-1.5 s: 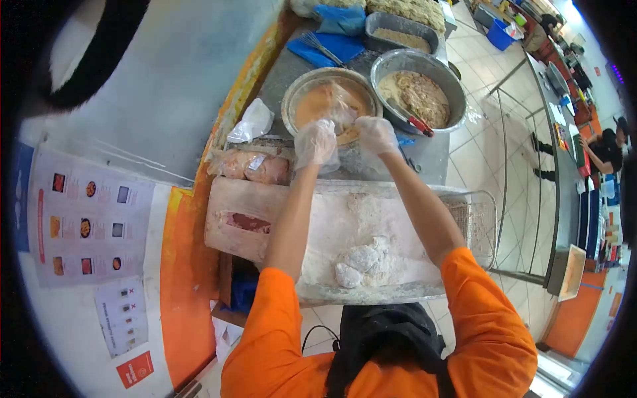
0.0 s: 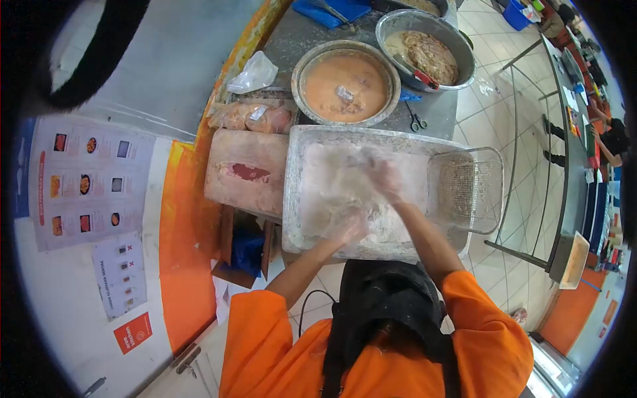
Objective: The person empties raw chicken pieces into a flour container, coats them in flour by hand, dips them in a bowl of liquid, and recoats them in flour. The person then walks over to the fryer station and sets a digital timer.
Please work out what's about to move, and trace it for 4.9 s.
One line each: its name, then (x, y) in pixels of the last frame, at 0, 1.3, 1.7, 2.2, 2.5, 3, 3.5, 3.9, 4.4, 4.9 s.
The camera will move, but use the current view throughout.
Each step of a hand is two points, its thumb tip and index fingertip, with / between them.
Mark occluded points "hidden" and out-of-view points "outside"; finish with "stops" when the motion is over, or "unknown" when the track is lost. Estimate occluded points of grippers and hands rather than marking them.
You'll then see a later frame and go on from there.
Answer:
floured chicken piece: hidden hidden hidden hidden (362, 203) (357, 174) (317, 84) (311, 96) stops
floured chicken piece: hidden hidden hidden hidden (396, 200) (400, 147) (368, 95) stops
floured chicken piece: hidden hidden hidden hidden hidden hidden (344, 212) (328, 202) (354, 218) (374, 209)
floured chicken piece: hidden hidden hidden hidden hidden (379, 208) (379, 208) (388, 206) (389, 218) (401, 211)
left hand: (366, 221)/(363, 207) (331, 104)/(327, 103) (351, 222)/(348, 223) (351, 229)/(349, 227) (360, 206)/(361, 203) (362, 181)/(358, 171) (328, 84)/(322, 85) (342, 200)/(338, 199) (360, 223)/(357, 216) (383, 205)/(378, 206)
right hand: (361, 168)/(365, 155) (364, 108)/(362, 109) (381, 210)/(378, 196) (395, 215)/(395, 204) (395, 200)/(396, 187) (398, 148)/(401, 138) (383, 118)/(386, 118) (385, 213)/(382, 200) (387, 218)/(384, 205) (396, 204)/(402, 207)

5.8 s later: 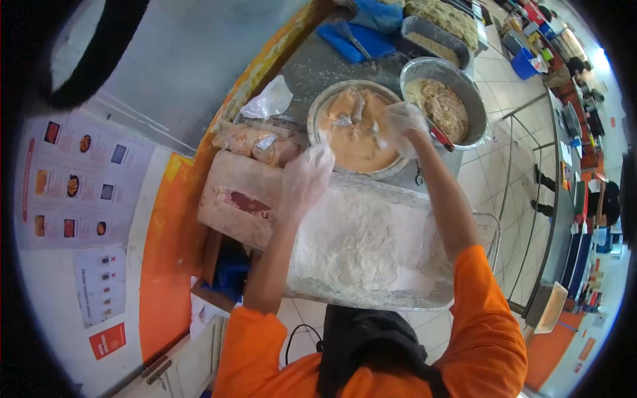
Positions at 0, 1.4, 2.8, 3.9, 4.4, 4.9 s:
round mesh strainer: (358, 127) (363, 123) (363, 122) (365, 106) (371, 119) (378, 123)
batch of raw chicken pieces: (356, 114) (376, 127) (374, 122) (365, 108) (368, 120) (377, 119)
left hand: (329, 165)/(330, 156) (300, 274)/(293, 263) (298, 272)/(290, 260) (298, 274)/(298, 264) (299, 270)/(297, 262) (289, 264)/(291, 259)
right hand: (392, 124)/(394, 121) (407, 132)/(410, 131) (400, 142)/(401, 139) (390, 135)/(388, 126) (392, 146)/(391, 140) (396, 147)/(391, 138)

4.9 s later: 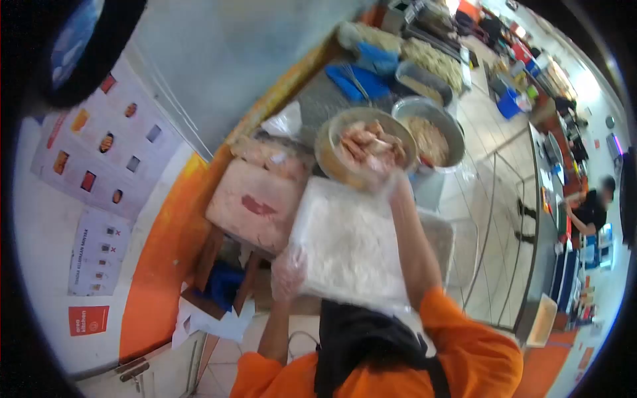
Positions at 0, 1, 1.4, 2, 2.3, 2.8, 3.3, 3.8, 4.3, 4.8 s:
round mesh strainer: (373, 144) (396, 181) (376, 237) (388, 224) (388, 222) (394, 221) (386, 149) (362, 155) stops
batch of raw chicken pieces: (371, 147) (396, 178) (368, 234) (367, 250) (360, 258) (359, 260) (359, 260) (359, 260) (362, 258) (355, 263)
left hand: (290, 262)/(293, 257) (303, 258)/(303, 253) (301, 259)/(300, 255) (301, 255)/(298, 250) (302, 259)/(299, 252) (305, 255)/(302, 249) (327, 237)/(321, 234) (327, 222)/(323, 213) (326, 230)/(324, 224) (322, 231)/(320, 220)
right hand: (387, 162)/(383, 156) (430, 177)/(428, 152) (373, 231)/(370, 216) (411, 248)/(402, 237) (414, 247)/(401, 232) (423, 234)/(415, 225) (421, 141)/(419, 123) (413, 206)/(411, 208) (382, 226)/(376, 220) (381, 229)/(374, 225)

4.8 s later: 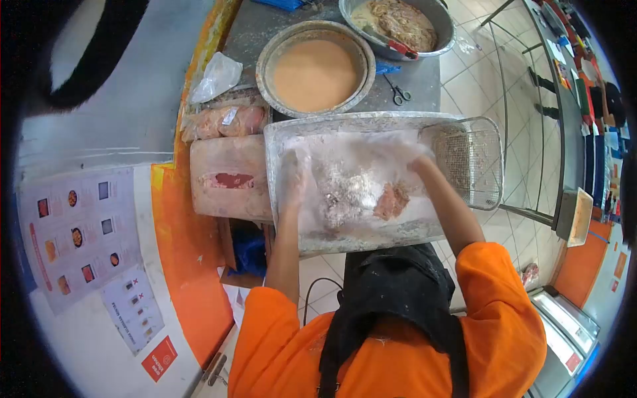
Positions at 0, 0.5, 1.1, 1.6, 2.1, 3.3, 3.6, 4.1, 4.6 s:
batch of raw chicken pieces: (360, 194) (363, 189) (355, 179) (346, 176) (345, 176) (335, 183) (339, 189) (337, 199) (334, 186)
left hand: (310, 172)/(304, 161) (313, 182)/(311, 175) (315, 186)/(314, 182) (310, 190)/(314, 191) (346, 194)/(351, 196) (314, 189)/(310, 175) (322, 155)/(315, 149) (327, 201)/(327, 185) (338, 189)/(331, 178)
right hand: (374, 151)/(365, 147) (374, 154)/(363, 153) (394, 170)/(392, 159) (395, 191)/(390, 183) (370, 184)/(354, 190) (395, 156)/(389, 150) (342, 145)/(335, 143) (359, 177)/(349, 173) (390, 169)/(391, 169)

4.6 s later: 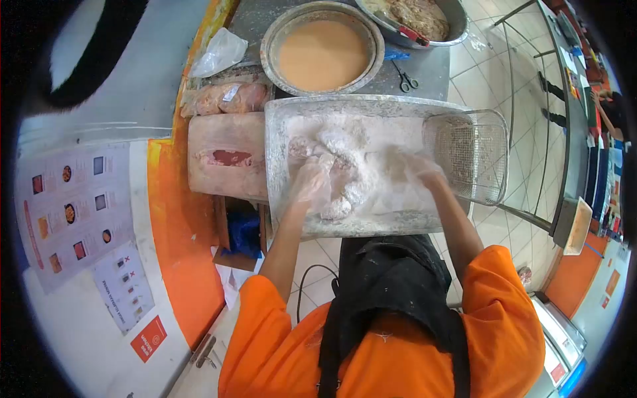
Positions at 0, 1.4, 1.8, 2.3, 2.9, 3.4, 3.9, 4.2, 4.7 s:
batch of raw chicken pieces: (333, 169) (335, 166) (340, 152) (341, 150) (337, 161) (338, 172) (341, 181) (336, 162) (336, 167)
left hand: (337, 171)/(332, 160) (328, 188)/(328, 181) (351, 177)/(354, 172) (311, 134)/(305, 125) (352, 154)/(338, 129) (324, 135)/(316, 121) (342, 204)/(341, 180) (339, 178)/(332, 152) (334, 161)/(330, 151)
right hand: (392, 155)/(393, 156) (387, 180)/(381, 172) (370, 155)/(358, 163) (374, 121)/(370, 119) (355, 182)/(355, 164) (369, 123)/(366, 123) (342, 205)/(333, 185) (340, 183)/(332, 159) (360, 154)/(357, 154)

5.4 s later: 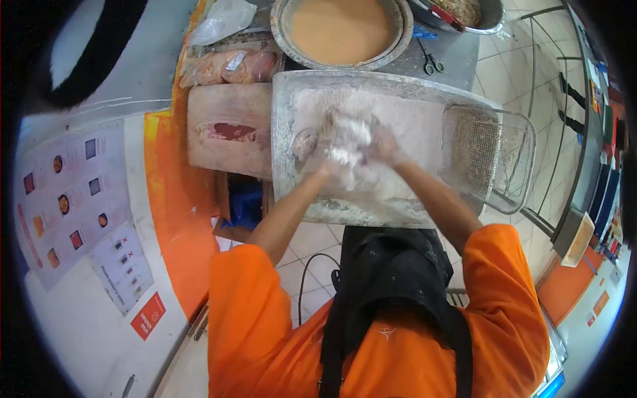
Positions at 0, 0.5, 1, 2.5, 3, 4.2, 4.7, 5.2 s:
batch of raw chicken pieces: (343, 144) (357, 144) (356, 155) (365, 152) (361, 145) (365, 164) (412, 136) (438, 121)
left hand: (352, 154)/(350, 138) (344, 116)/(338, 101) (346, 171)/(340, 159) (358, 149)/(360, 138) (332, 104)/(328, 103) (339, 172)/(341, 165) (394, 158)/(400, 140) (395, 143)/(381, 123)
right hand: (352, 153)/(355, 126) (367, 105)/(359, 102) (362, 185)/(352, 157) (381, 146)/(367, 149) (415, 106)/(405, 110) (413, 154)/(409, 153) (441, 128)/(433, 123) (445, 154)/(445, 155)

